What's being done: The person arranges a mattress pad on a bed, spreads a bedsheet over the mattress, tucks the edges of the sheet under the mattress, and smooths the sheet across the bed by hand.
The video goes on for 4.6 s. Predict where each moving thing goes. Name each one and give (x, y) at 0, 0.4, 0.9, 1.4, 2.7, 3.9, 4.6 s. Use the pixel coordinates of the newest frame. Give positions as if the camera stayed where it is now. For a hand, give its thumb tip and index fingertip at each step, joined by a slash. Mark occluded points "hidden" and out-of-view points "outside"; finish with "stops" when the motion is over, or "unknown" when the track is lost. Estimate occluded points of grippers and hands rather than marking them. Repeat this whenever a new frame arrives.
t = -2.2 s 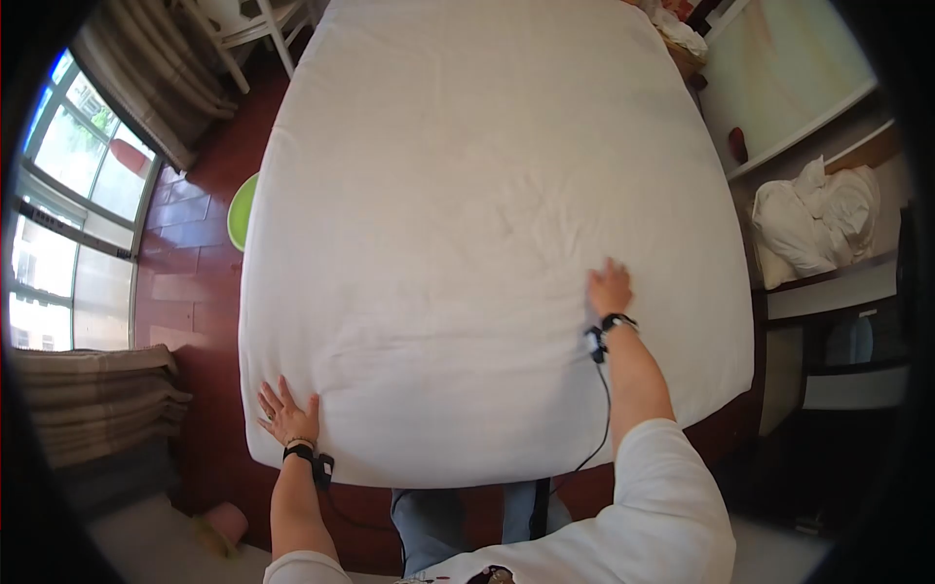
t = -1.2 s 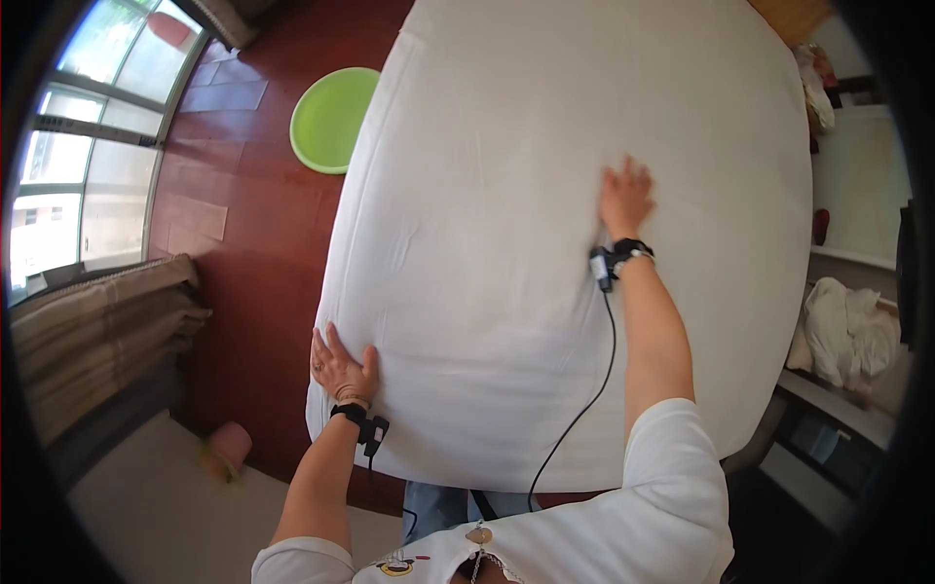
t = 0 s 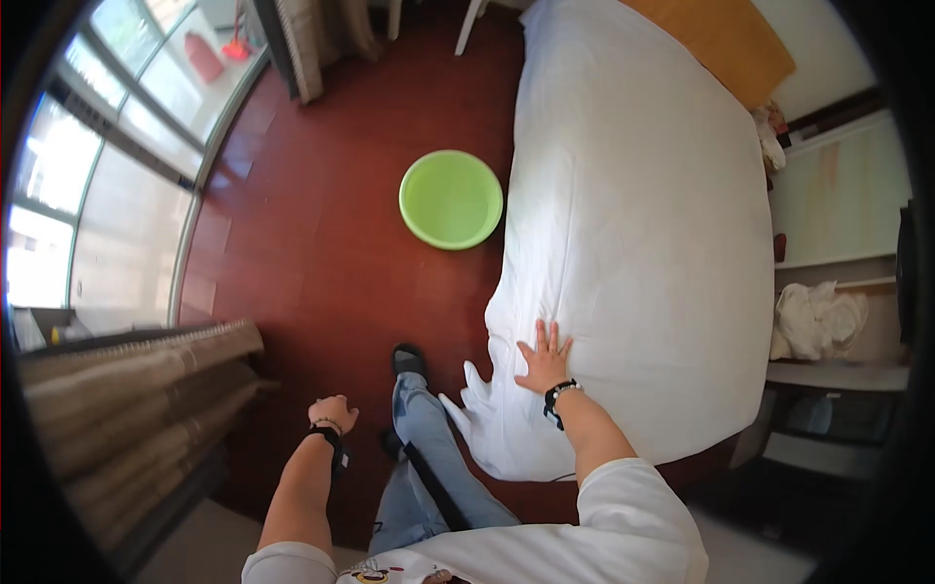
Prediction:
white bedsheet: (636, 248) (690, 217) (654, 219) (654, 219) (679, 132) (686, 162) (668, 168)
left hand: (358, 408)/(344, 403) (419, 278)/(412, 270) (265, 144)/(265, 147) outside (569, 54)/(558, 53) (578, 69)/(571, 64) (580, 69)/(574, 63)
right hand: (521, 373)/(523, 339) (527, 361)/(529, 341) (498, 221)/(500, 226) (434, 130)/(436, 146) (587, 76)/(594, 80) (586, 152)/(571, 144) (564, 188)/(548, 189)

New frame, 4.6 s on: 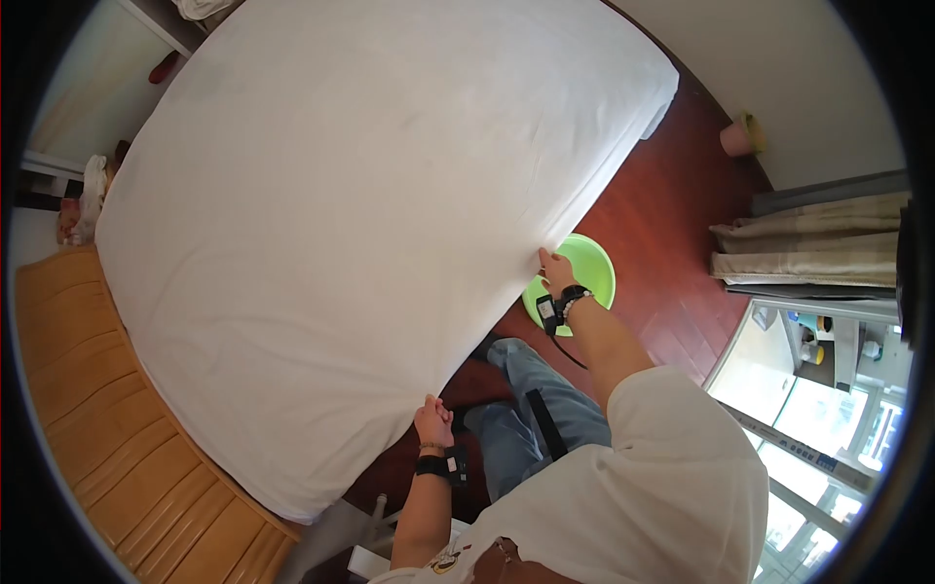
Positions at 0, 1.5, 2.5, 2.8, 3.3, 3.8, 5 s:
white bedsheet: (358, 204) (355, 210) (429, 214) (429, 219) (346, 182) (315, 193) (257, 313)
left hand: (428, 389)/(437, 399) (425, 391)/(433, 404) (418, 381)/(426, 391) (418, 383)/(427, 395) (417, 382)/(424, 397) (423, 380)/(434, 392) (347, 448)/(362, 444)
right hand: (539, 246)/(542, 255) (546, 305)/(546, 308) (520, 291)/(514, 294) (539, 298)/(535, 300) (521, 219)/(528, 239) (540, 231)/(546, 246) (347, 291)/(324, 275)

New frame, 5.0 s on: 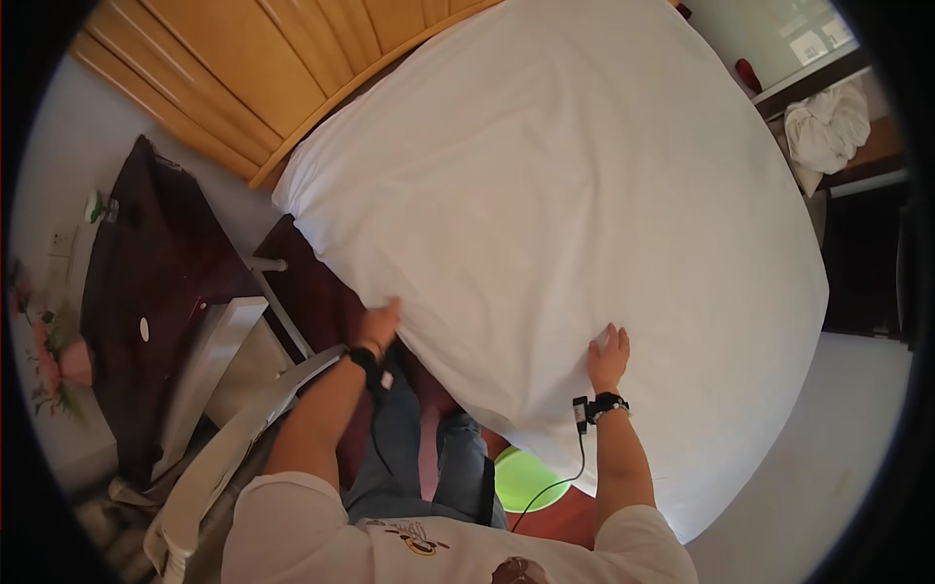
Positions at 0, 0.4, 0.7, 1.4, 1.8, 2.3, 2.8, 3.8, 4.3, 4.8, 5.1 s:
white bedsheet: (584, 226) (607, 226) (590, 204) (555, 133) (544, 91) (533, 81) (528, 99) (534, 86) (507, 89) (511, 114) (544, 134)
left hand: (400, 301)/(400, 314) (335, 257)/(330, 272) (320, 273)/(319, 287) (312, 153)/(298, 145) (269, 135)/(265, 143) (252, 150)/(249, 156) (263, 177)/(261, 182) (332, 128)/(308, 131) (325, 134)/(298, 132) (279, 160)/(283, 167) (282, 186)/(278, 192)
right hand: (596, 339)/(614, 319) (606, 345)/(627, 325) (496, 299)/(529, 251) (464, 297)/(506, 246) (469, 174)/(492, 145) (363, 77)/(384, 58) (353, 89)/(360, 81) (351, 91)/(348, 76) (337, 80)/(339, 61) (339, 104)/(336, 95) (328, 103)/(329, 89)

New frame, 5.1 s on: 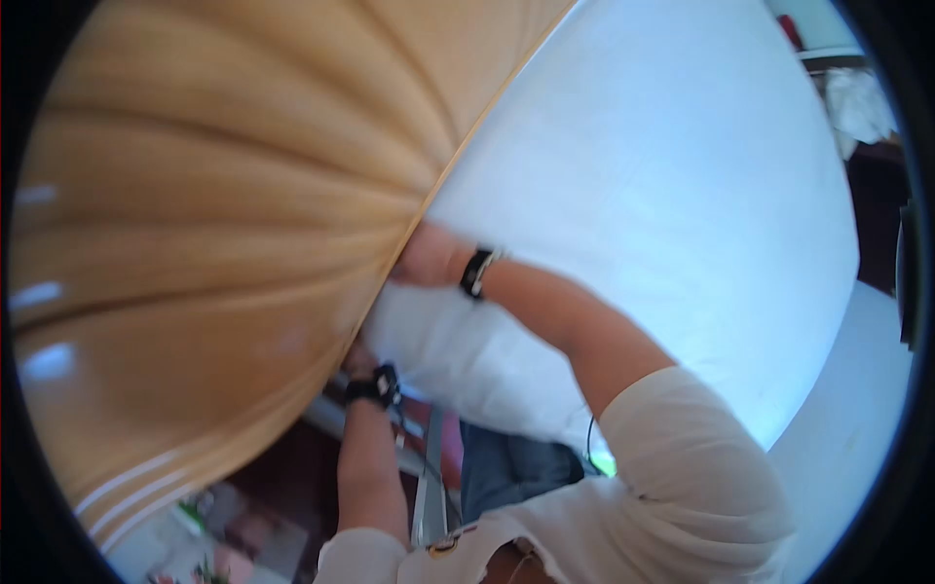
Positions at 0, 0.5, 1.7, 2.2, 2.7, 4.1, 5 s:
white bedsheet: (650, 219) (701, 171) (719, 135) (730, 120) (721, 102) (702, 99) (693, 98)
left hand: (352, 317)/(347, 315) (426, 287)/(395, 266) (450, 276)/(412, 243) (449, 279)/(410, 244) (447, 282)/(409, 248) (443, 288)/(406, 251) (439, 277)/(403, 242)
right hand: (393, 266)/(380, 240) (542, 72)/(549, 41) (517, 66)/(513, 48) (589, 30)/(594, 9) (578, 0)/outside (725, 55)/(740, 66) (699, 34)/(705, 32)

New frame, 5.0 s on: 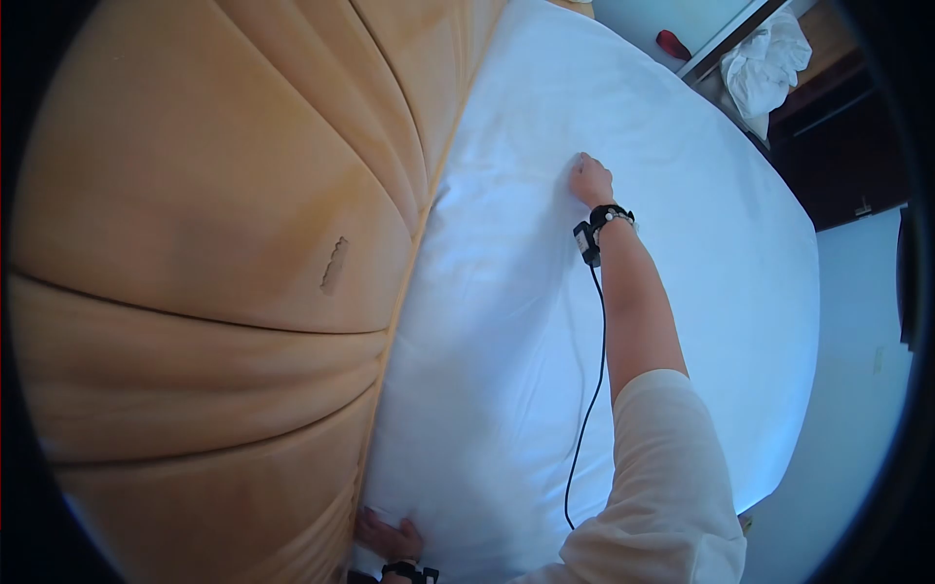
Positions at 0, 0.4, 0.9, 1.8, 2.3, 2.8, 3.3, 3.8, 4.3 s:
white bedsheet: (584, 277) (577, 294) (586, 278) (608, 284) (611, 279) (615, 283) (612, 287) (615, 286) (626, 282)
left hand: (405, 522)/(365, 508) (408, 542)/(369, 531) (399, 541)/(359, 531) (458, 533)/(423, 509) (456, 470)/(421, 441) (459, 472)/(425, 442) unknown
right hand: (576, 164)/(582, 152) (573, 164)/(575, 148) (568, 160)/(570, 142) (559, 182)/(579, 155) (552, 165)/(555, 138) (606, 149)/(617, 139) (558, 167)/(575, 149) (538, 176)/(548, 153) (562, 155)/(562, 142)

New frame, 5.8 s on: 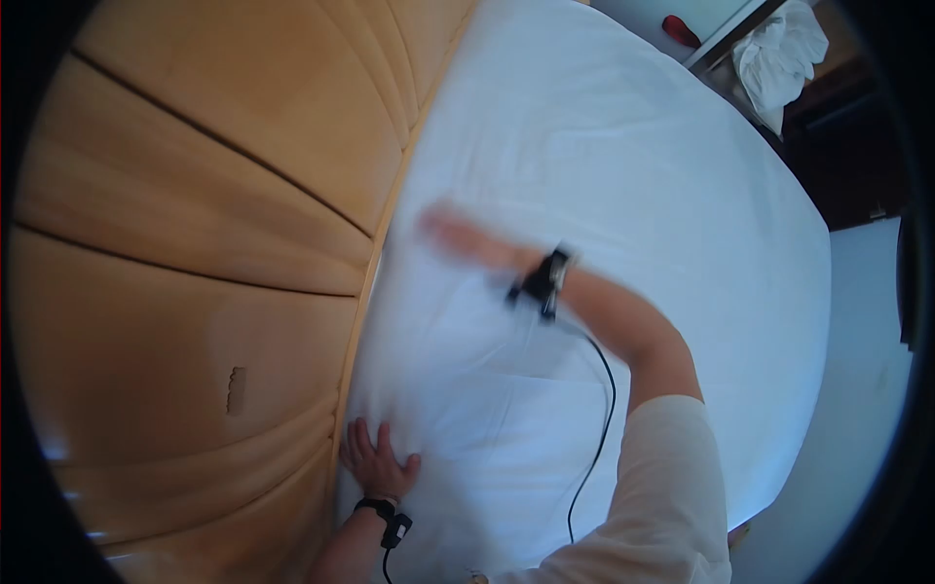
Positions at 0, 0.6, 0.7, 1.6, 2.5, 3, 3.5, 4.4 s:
white bedsheet: (606, 255) (572, 289) (598, 256) (545, 328) (529, 362) (603, 398) (603, 398) (615, 318)
right hand: (473, 222)/(466, 225) (491, 169)/(497, 152) (443, 194)/(439, 180) (397, 356)/(380, 337) (442, 528)/(425, 513) (513, 565)/(512, 556) (538, 530)/(539, 520) (552, 383)/(580, 360)

